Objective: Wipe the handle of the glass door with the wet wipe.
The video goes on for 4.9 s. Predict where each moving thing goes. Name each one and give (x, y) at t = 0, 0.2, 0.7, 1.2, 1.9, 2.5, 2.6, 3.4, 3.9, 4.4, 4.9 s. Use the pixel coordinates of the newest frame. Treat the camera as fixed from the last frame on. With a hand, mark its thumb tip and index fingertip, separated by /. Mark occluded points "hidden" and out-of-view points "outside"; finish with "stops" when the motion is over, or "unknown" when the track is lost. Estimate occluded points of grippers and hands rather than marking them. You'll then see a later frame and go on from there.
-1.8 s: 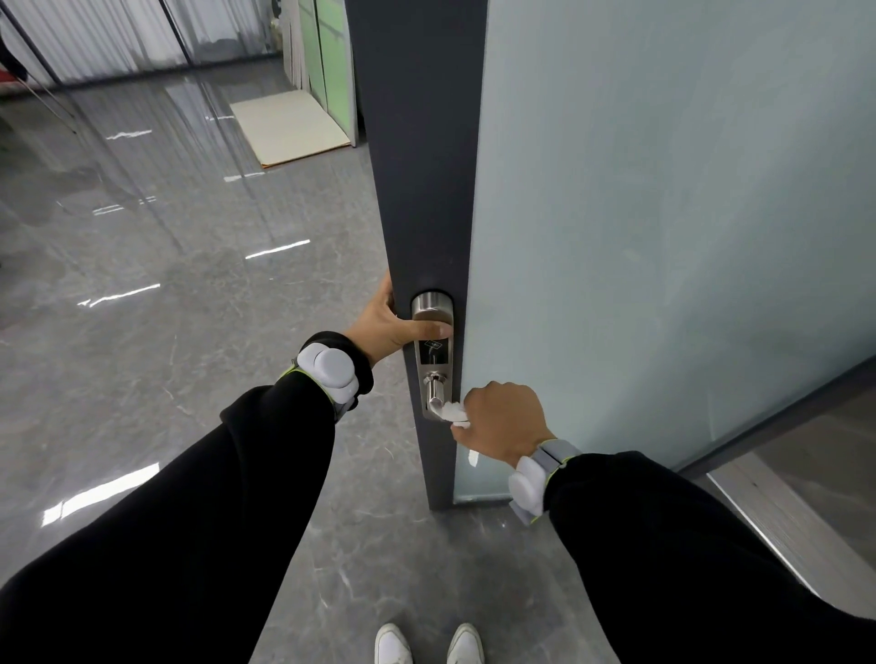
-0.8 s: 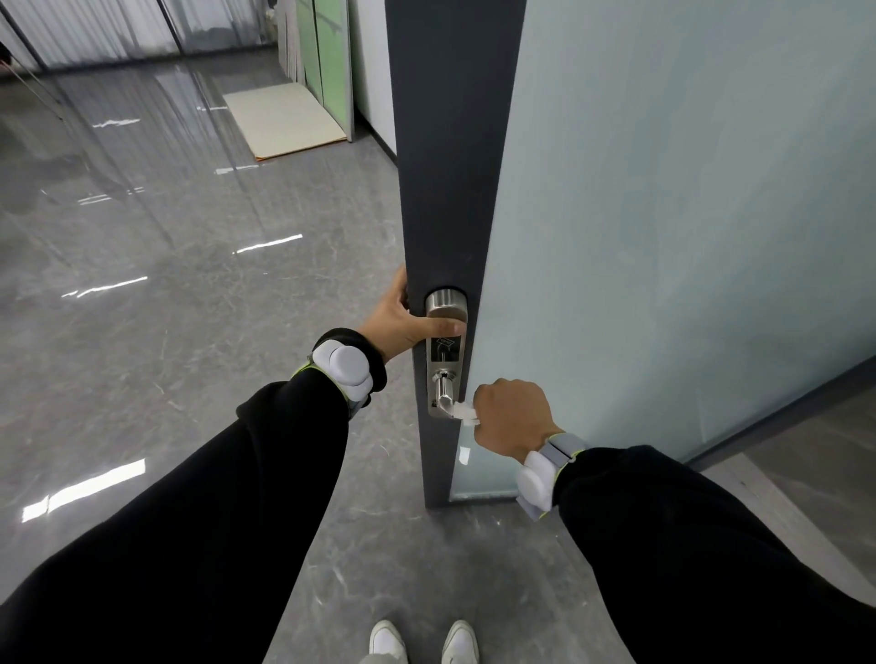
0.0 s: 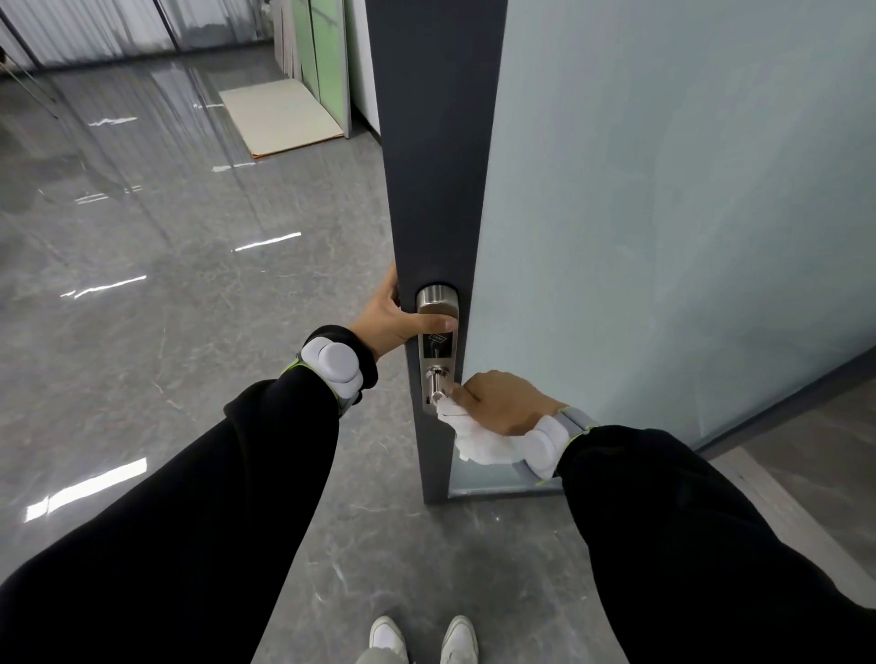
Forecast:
white wet wipe: (475, 437) (518, 434) (531, 407) (544, 399) (536, 432) (521, 418) (518, 415) (510, 395) (455, 397) (458, 396) (499, 397)
left hand: (454, 329)/(431, 272) (447, 330)/(433, 279) (451, 327)/(432, 278) (449, 327)/(432, 279) (455, 327)/(435, 290) (458, 326)/(437, 285) (457, 327)/(437, 283) (450, 328)/(432, 261) stops
right hand: (449, 383)/(477, 413) (498, 384)/(530, 420) (516, 400)/(511, 399) (560, 398)/(557, 421) (553, 428)/(553, 442) (523, 414)/(519, 406) (520, 411)/(515, 407) (504, 391)/(501, 399) (446, 392)/(453, 404) (450, 391)/(461, 403) (498, 392)/(496, 402)

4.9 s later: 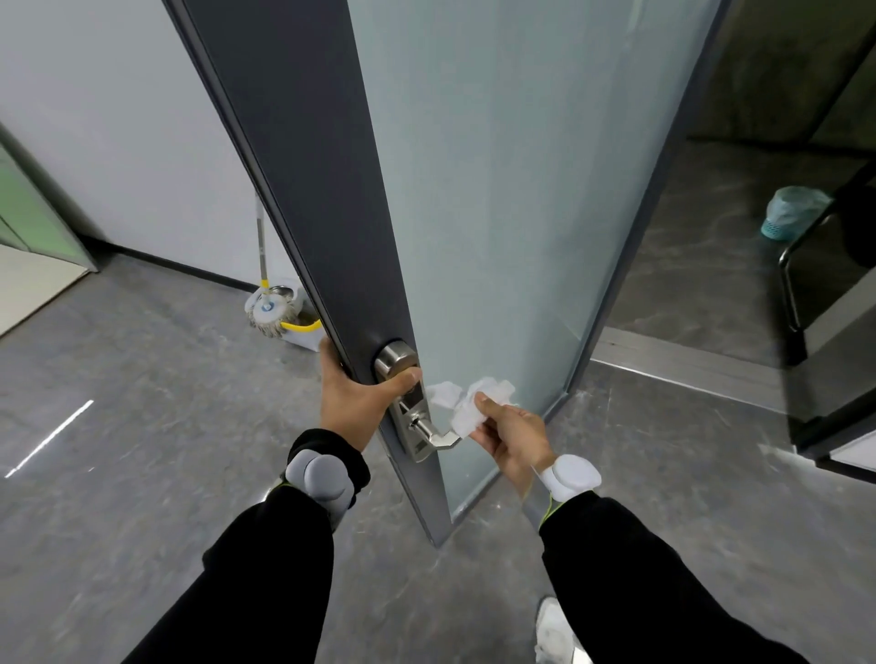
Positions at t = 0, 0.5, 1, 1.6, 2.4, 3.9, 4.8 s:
white wet wipe: (478, 403) (485, 397) (488, 396) (451, 429) (467, 413) (447, 433) (432, 425)
right hand: (474, 399)/(479, 408) (483, 392)/(485, 400) (483, 392)/(487, 401) (442, 428)/(448, 435) (466, 411)/(465, 421) (433, 429)/(443, 440) (419, 424)/(429, 427)

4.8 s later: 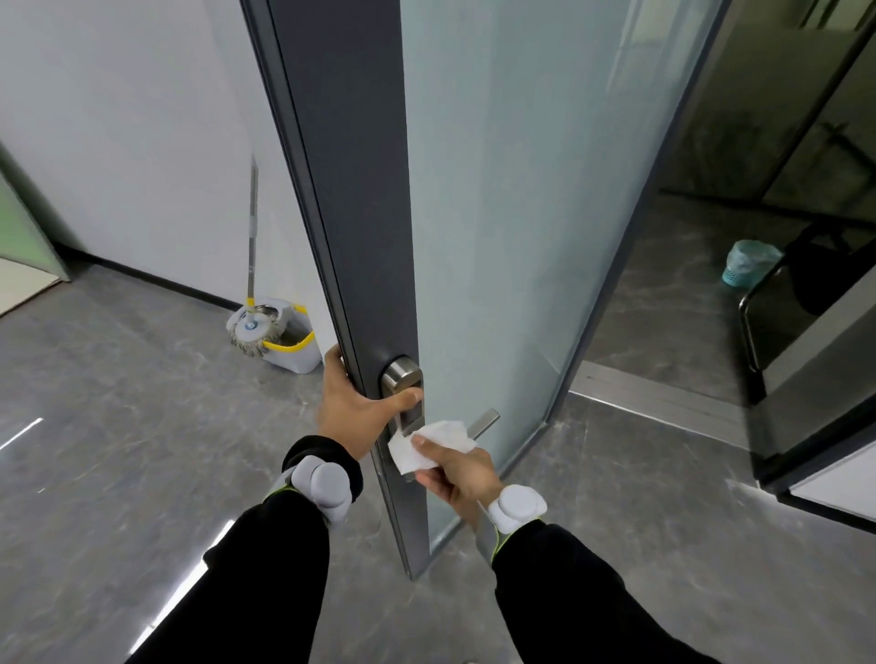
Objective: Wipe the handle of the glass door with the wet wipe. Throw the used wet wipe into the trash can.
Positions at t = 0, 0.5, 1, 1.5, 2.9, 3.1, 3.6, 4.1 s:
white wet wipe: (428, 444) (474, 422) (469, 430) (433, 470) (332, 341) (350, 347) (392, 318) (395, 340)
left hand: (420, 396)/(361, 344) (414, 397)/(366, 349) (420, 398)/(361, 347) (375, 425)/(352, 367) (336, 331)/(335, 335) (361, 338)/(353, 340) (394, 319)/(389, 314) (413, 324)/(403, 334)
right hand: (417, 442)/(425, 446) (468, 412)/(475, 424) (474, 417)/(474, 438) (450, 441)/(443, 465) (446, 400)/(483, 398) (448, 416)/(463, 393) (421, 323)/(436, 355) (306, 254)/(359, 277)

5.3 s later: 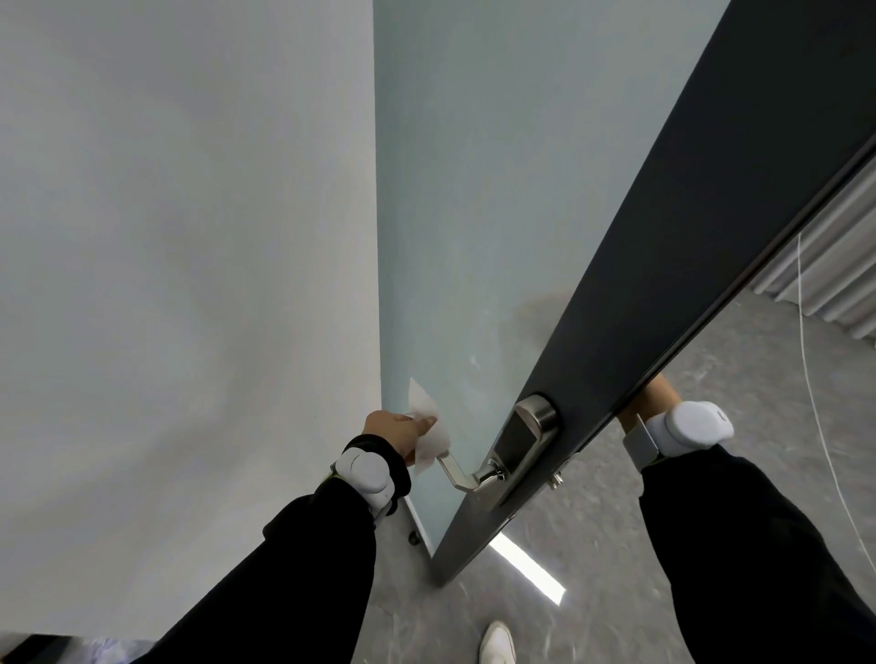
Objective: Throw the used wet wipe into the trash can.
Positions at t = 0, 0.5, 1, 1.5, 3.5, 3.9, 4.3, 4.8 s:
white wet wipe: (426, 424) (430, 431) (438, 434) (451, 450) (435, 421) (439, 428) (464, 467) (472, 474)
left hand: (436, 420)/(427, 430) (439, 426)/(427, 440) (443, 428)/(433, 443) (463, 451)/(452, 464) (433, 409)/(432, 424) (436, 415)/(432, 435) (462, 455)/(463, 482) (491, 467)/(479, 485)

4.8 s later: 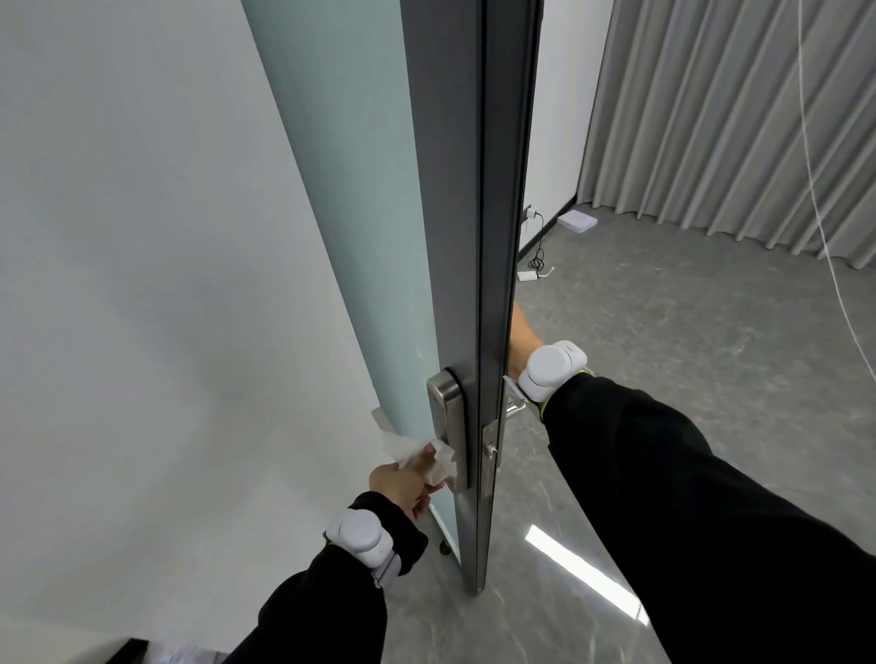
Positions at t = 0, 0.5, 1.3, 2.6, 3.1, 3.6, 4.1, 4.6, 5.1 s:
white wet wipe: (419, 455) (421, 460) (388, 415) (431, 466) (424, 455) (405, 433) (393, 409) (394, 403) (404, 410)
left hand: (435, 446)/(428, 464) (430, 453)/(419, 471) (393, 409)/(385, 425) (446, 460)/(439, 475) (437, 452)/(430, 468) (403, 418)/(412, 449) (398, 409)/(398, 430) (399, 406)/(394, 423) (396, 409)/(400, 416)
right hand: (474, 298)/(485, 304) (477, 294)/(486, 305) (483, 295)/(487, 304) (484, 291)/(477, 307) (482, 289)/(480, 305) (485, 287)/(478, 306) (496, 299)/(482, 309) (512, 307)/(504, 310) (566, 388)/(550, 406)

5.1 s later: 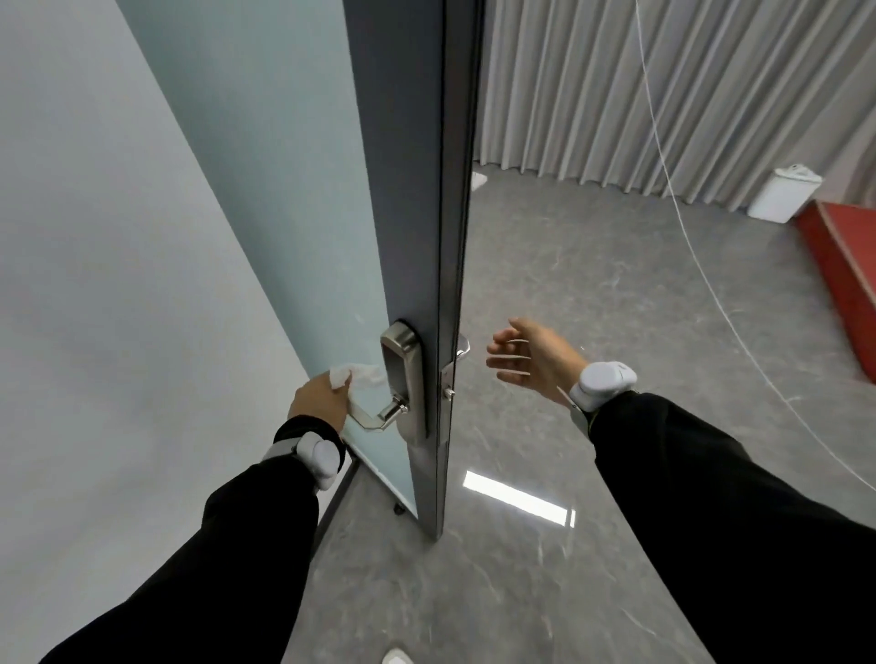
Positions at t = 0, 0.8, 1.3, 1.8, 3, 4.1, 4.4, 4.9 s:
white wet wipe: (353, 376) (453, 439) (654, 343) (671, 41) (502, 56) (289, 75) (251, 70) (203, 73)
left hand: (345, 376)/(349, 384) (447, 463)/(442, 448) (651, 349)/(662, 354) (650, 79)/(663, 68) (500, 62)/(502, 62) (272, 70)/(277, 76) (245, 70)/(246, 72) (201, 77)/(197, 72)
right hand: (509, 323)/(498, 341) (656, 388)/(656, 406) (732, 378)/(726, 388) (751, 185)/(739, 198) (517, 28)/(517, 47) (289, 70)/(292, 68) (249, 70)/(252, 69) (203, 73)/(204, 73)

